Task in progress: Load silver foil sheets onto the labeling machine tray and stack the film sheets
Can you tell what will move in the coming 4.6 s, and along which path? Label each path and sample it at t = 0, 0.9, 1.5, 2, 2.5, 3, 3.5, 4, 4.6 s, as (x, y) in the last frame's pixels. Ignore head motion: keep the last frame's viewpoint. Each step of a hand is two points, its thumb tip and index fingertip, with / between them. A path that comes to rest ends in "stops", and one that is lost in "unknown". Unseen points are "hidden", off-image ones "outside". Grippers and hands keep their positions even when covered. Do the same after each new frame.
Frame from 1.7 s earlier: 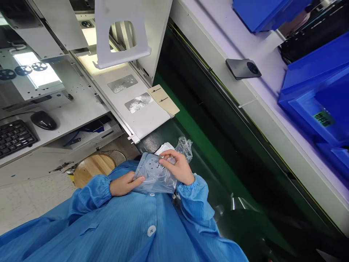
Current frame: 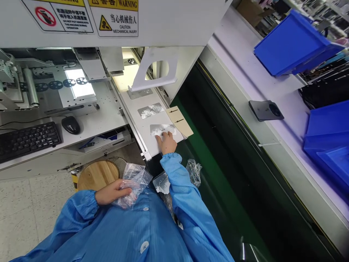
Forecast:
clear plastic bag: (134, 185) (135, 187) (137, 185) (163, 221) outside outside hidden hidden hidden
clear plastic bag: (204, 218) (204, 218) (204, 218) (204, 218) (204, 236) (209, 242) outside (203, 254) (156, 198)
silver phone-back sheet: (162, 131) (160, 130) (157, 126) (149, 113) stops
silver phone-back sheet: hidden hidden hidden hidden hidden hidden (196, 249) (194, 237) (172, 179)
left hand: (135, 190)/(136, 193) (136, 191)/(138, 192) (138, 190)/(141, 190) (171, 218)/(165, 217) (196, 222)/(193, 214) (203, 231)/(194, 221) (199, 247)/(191, 234) (188, 248)/(188, 229) (149, 202)/(150, 185)
right hand: (157, 136)/(163, 133) (155, 136)/(161, 131) (157, 137)/(163, 134) (174, 215)/(169, 208) outside (212, 261)/(209, 254) (199, 249)/(194, 240) (207, 228)/(205, 223) (185, 170)/(185, 170)

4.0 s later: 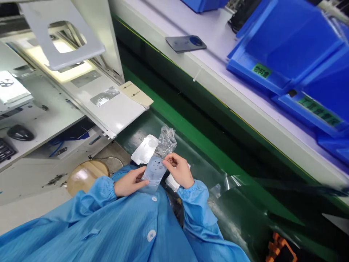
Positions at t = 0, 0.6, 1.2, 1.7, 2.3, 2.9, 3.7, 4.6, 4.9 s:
clear plastic bag: (153, 176) (103, 151) (81, 151) (81, 148) (98, 141) (177, 215) hidden hidden hidden
clear plastic bag: (174, 181) (174, 181) (174, 181) (174, 181) (174, 181) (182, 177) (171, 177) (163, 173) (155, 179)
silver phone-back sheet: (154, 172) (146, 147) (127, 114) (124, 110) (111, 100) stops
silver phone-back sheet: hidden hidden hidden hidden hidden hidden (169, 173) (163, 169) (157, 176)
left hand: (151, 182)/(155, 173) (109, 162)/(112, 151) (90, 160)/(98, 152) (89, 157)/(97, 152) (108, 152)/(114, 145) (176, 173)/(171, 168) (167, 178)/(163, 171) (164, 172)/(165, 164) (151, 184)/(151, 181)
right hand: (164, 161)/(164, 161) (154, 134)/(155, 135) (131, 101)/(133, 104) (113, 115)/(116, 109) (110, 132)/(111, 120) (172, 221)/(173, 219) (182, 176)/(186, 177) (169, 172)/(166, 171) (156, 185)/(154, 185)

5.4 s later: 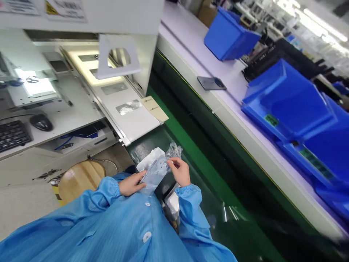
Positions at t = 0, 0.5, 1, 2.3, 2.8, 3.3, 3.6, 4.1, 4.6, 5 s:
clear plastic bag: (153, 177) (104, 159) (108, 154) (139, 171) (164, 209) (172, 244) (173, 238) hidden hidden hidden
clear plastic bag: (173, 202) (173, 202) (173, 202) (173, 202) (173, 202) (177, 196) (176, 194) (177, 191) (176, 191) (173, 189)
silver phone-back sheet: (157, 171) (141, 122) (139, 119) (143, 118) stops
silver phone-back sheet: hidden (114, 158) (116, 156) (155, 162) (151, 161) stops
left hand: (149, 185)/(151, 179) (108, 164)/(110, 157) (110, 160)/(113, 154) (139, 175)/(139, 172) (162, 208)/(164, 203) (176, 197)/(174, 190) (176, 198)/(172, 192) (178, 197)/(173, 190) (178, 196)/(174, 189) (175, 193)/(171, 188)
right hand: (169, 160)/(169, 160) (151, 116)/(154, 116) (135, 123)/(139, 119) (173, 160)/(172, 159) (167, 207)/(168, 201) (182, 252)/(185, 249) (190, 216)/(189, 213) (187, 202)/(182, 198) (188, 200)/(185, 197) (190, 200)/(190, 196)

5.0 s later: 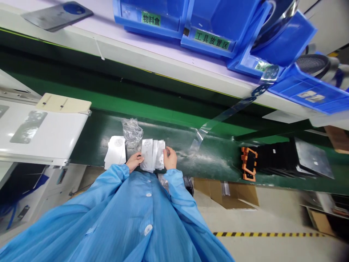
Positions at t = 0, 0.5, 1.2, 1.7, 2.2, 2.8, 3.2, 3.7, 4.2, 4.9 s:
clear plastic bag: (147, 155) (149, 155) (138, 165) (129, 162) (119, 167) (109, 164) (68, 180) (26, 196) (28, 192) (65, 173)
silver phone-back sheet: hidden hidden (140, 163) (133, 160) (124, 164) (116, 159) (79, 127) (49, 128) (54, 127) (18, 123)
silver phone-back sheet: hidden hidden hidden hidden hidden hidden (77, 174) (41, 190) (42, 186) (77, 168)
left hand: (147, 158)/(144, 156) (146, 157)/(144, 156) (138, 165)/(139, 160) (131, 169)/(133, 160) (122, 172)/(123, 165) (114, 172)/(118, 163) (72, 185)/(77, 174) (33, 200)/(43, 191) (34, 195)/(44, 185) (79, 182)/(80, 168)
right hand: (164, 151)/(164, 148) (158, 153)/(158, 152) (144, 159)/(145, 158) (133, 154)/(136, 152) (122, 162)/(125, 158) (111, 146)/(116, 148) (69, 110)/(75, 113) (39, 137)/(39, 128) (37, 140)/(40, 131) (61, 154)/(71, 153)

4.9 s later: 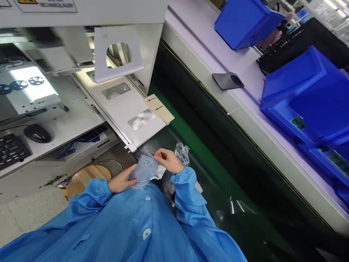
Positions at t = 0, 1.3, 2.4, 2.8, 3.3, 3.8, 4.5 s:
clear plastic bag: (144, 172) (139, 171) (112, 169) (113, 168) (144, 178) (172, 187) (182, 236)
clear plastic bag: hidden hidden hidden hidden hidden (207, 196) (202, 207)
silver phone-back sheet: (146, 169) (140, 168) (143, 124) (145, 122) (142, 118) stops
left hand: (139, 181)/(142, 166) (135, 177)/(138, 166) (111, 174)/(113, 168) (112, 173)/(113, 168) unknown
right hand: (153, 157)/(155, 158) (143, 159)/(145, 161) (138, 130)/(140, 124) (138, 126)/(141, 121) (131, 138)/(128, 126) (193, 214)/(203, 198) (191, 227)/(194, 228)

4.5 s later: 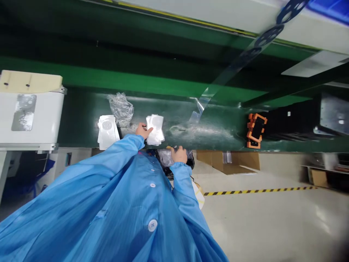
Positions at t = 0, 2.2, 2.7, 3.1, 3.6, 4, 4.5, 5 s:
clear plastic bag: (155, 129) (61, 144) outside outside outside outside outside (122, 151)
silver phone-back sheet: hidden (99, 138) (47, 109) (34, 116) (24, 114) (13, 112) stops
silver phone-back sheet: hidden hidden (56, 165) (43, 175) (39, 174) (59, 149) (105, 131) (101, 130)
left hand: (152, 128)/(147, 126) (101, 151)/(105, 148) (42, 173)/(52, 169) (23, 184)/(37, 179) (17, 185)/(33, 179) (44, 164)/(54, 158) (52, 159)/(60, 157) (130, 142)/(128, 140)
right hand: (171, 147)/(176, 145) (98, 124)/(103, 123) (38, 87)/(49, 90) (24, 110)/(28, 100) (22, 128)/(19, 115) (35, 136)/(47, 136) (102, 115)/(103, 114) (142, 149)/(142, 146)

